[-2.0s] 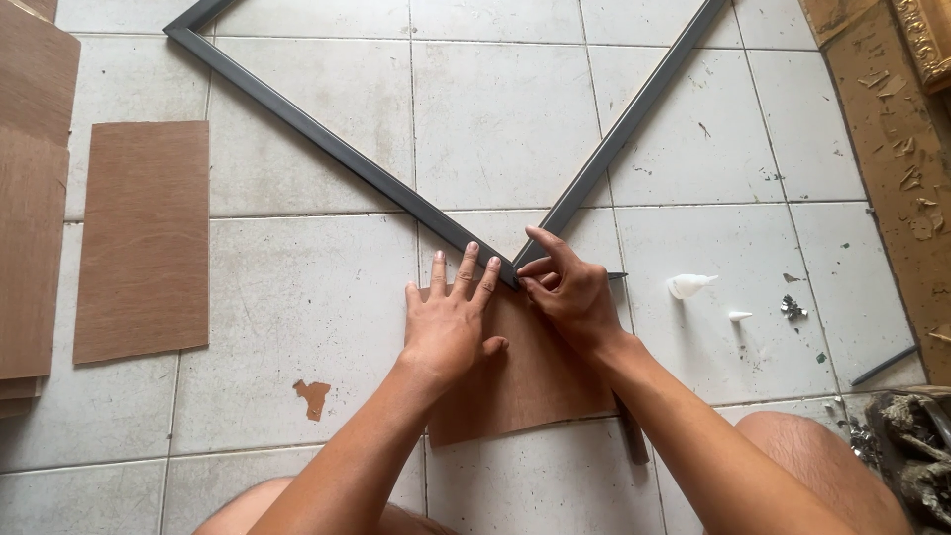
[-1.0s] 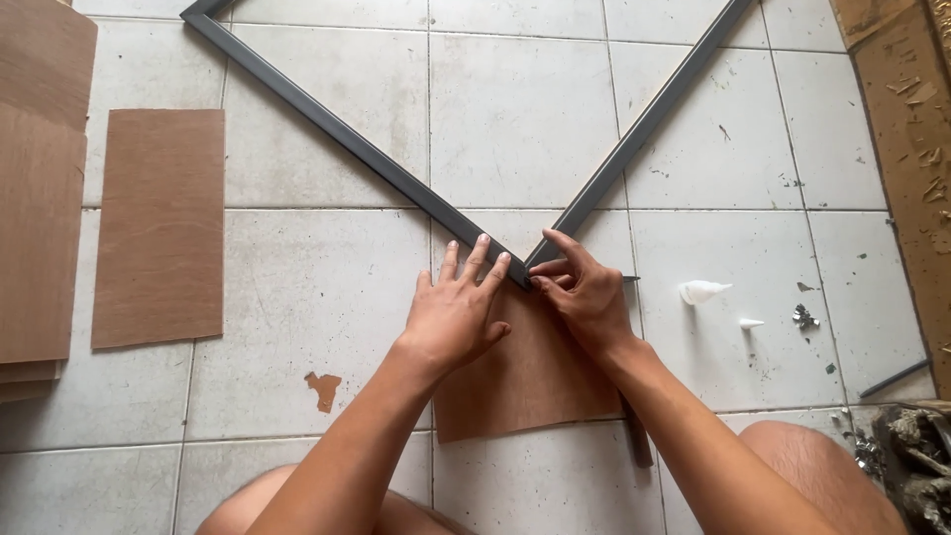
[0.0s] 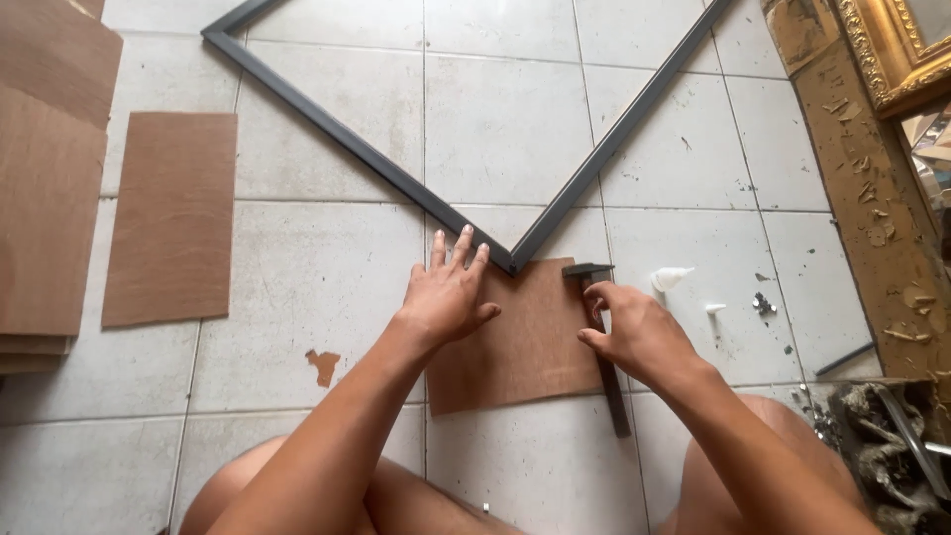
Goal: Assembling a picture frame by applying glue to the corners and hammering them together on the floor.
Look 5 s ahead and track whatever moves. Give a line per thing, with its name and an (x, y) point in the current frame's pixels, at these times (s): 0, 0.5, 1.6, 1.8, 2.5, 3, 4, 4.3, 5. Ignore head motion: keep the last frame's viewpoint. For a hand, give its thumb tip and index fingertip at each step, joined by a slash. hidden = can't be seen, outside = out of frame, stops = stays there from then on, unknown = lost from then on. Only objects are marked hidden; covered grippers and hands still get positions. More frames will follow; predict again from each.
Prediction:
dark rectangular picture frame: (468, 52) (471, 49) (471, 47) (472, 48) (471, 43) (471, 46) (468, 47) (471, 43) (475, 31)
small hammer with wooden handle: (602, 339) (589, 297) (558, 306) (557, 308) (547, 316) (557, 305) (551, 316) (592, 327) (581, 332)
left hand: (495, 311)/(482, 251) (497, 305)/(495, 250) (490, 313)/(496, 260) (491, 314)/(497, 259) (491, 316)/(495, 261) (490, 313)/(495, 261) (492, 310)/(496, 259) (511, 325)/(512, 267) (514, 265)/(505, 280)
right hand: (587, 335)/(588, 297) (585, 308)/(587, 276) (558, 304)/(545, 256) (549, 306)/(532, 253) (535, 320)/(520, 272) (548, 304)/(533, 246) (546, 318)/(535, 268) (572, 315)/(590, 291) (530, 312)/(531, 270)

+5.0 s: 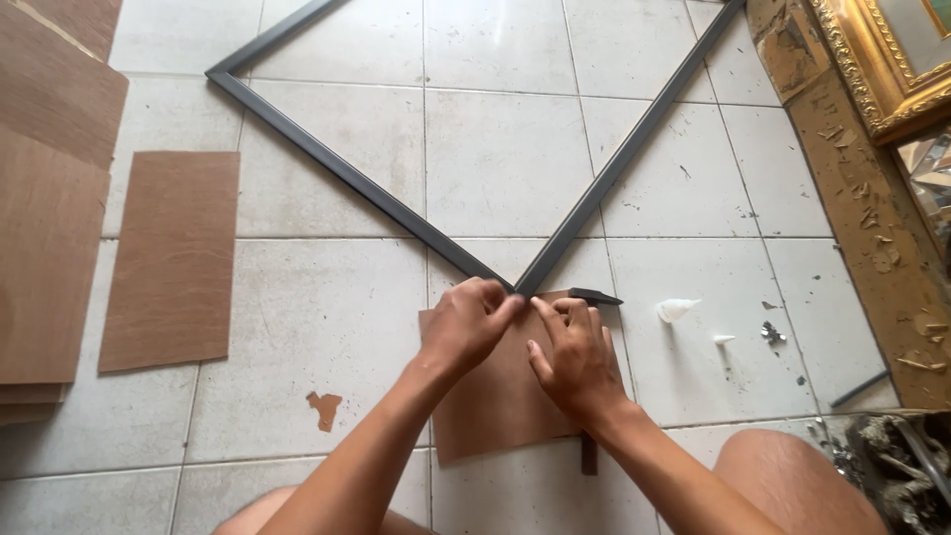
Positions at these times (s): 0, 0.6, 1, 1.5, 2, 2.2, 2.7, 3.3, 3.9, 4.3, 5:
dark rectangular picture frame: (475, 71) (475, 48) (468, 41) (454, 53) (444, 77) (436, 92) (468, 94) (461, 94) (451, 63) (451, 42) (449, 76)
left hand: (519, 300)/(510, 315) (460, 258)/(446, 270) (391, 234)/(429, 246) (253, 190)/(302, 205) (202, 261)/(258, 232) (298, 232)/(340, 229) (352, 214)/(396, 187) (437, 222)/(432, 203) (462, 235)/(453, 218) (445, 229)/(442, 214) (357, 250)/(347, 222)
right hand: (535, 346)/(536, 303) (482, 290)/(483, 248) (539, 204)/(573, 217) (609, 114)/(597, 126) (541, 166)/(541, 164) (538, 195)/(542, 193) (688, 226)/(678, 229) (638, 308)/(615, 302) (477, 312)/(470, 297) (551, 296)/(536, 281) (570, 314)/(557, 264)

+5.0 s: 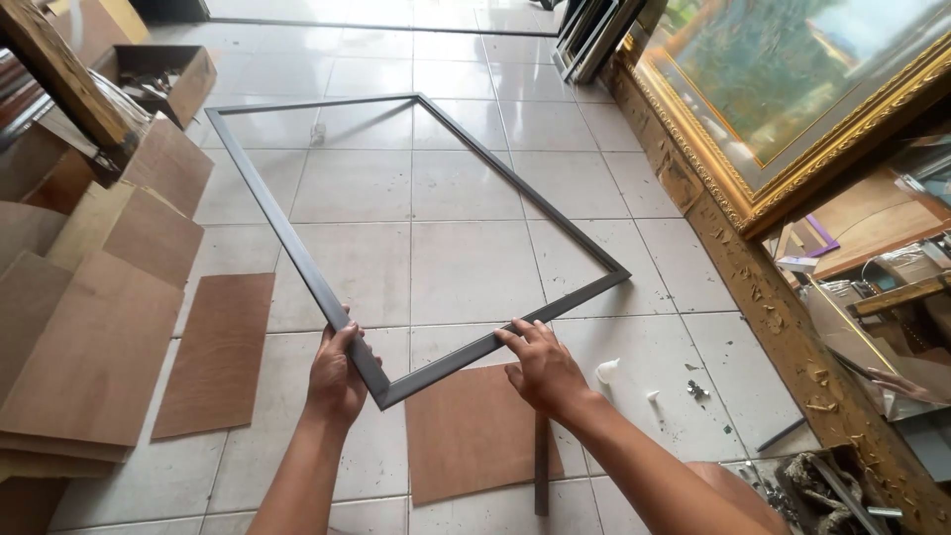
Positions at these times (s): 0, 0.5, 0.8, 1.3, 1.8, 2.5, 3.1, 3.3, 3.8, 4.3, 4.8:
dark rectangular picture frame: (409, 215) (439, 190) (464, 173) (633, 2) outside outside outside outside outside stops
left hand: (356, 322)/(350, 307) (397, 257)/(384, 225) (429, 237)/(413, 204) (637, 190)/(598, 139) (887, 283)/(891, 203) (832, 281)/(841, 247) (857, 279)/(863, 243) (857, 271)/(864, 235) (789, 210)/(780, 221) (496, 415)/(477, 444) (494, 479)/(484, 435)
right hand: (512, 368)/(500, 331) (539, 338)/(541, 291) (556, 329)/(557, 279) (685, 179)/(649, 189) (905, 43)/(929, 23) outside outside (931, 256)/outside (888, 211)/(895, 204) (618, 395)/(583, 404) (540, 445)/(550, 409)

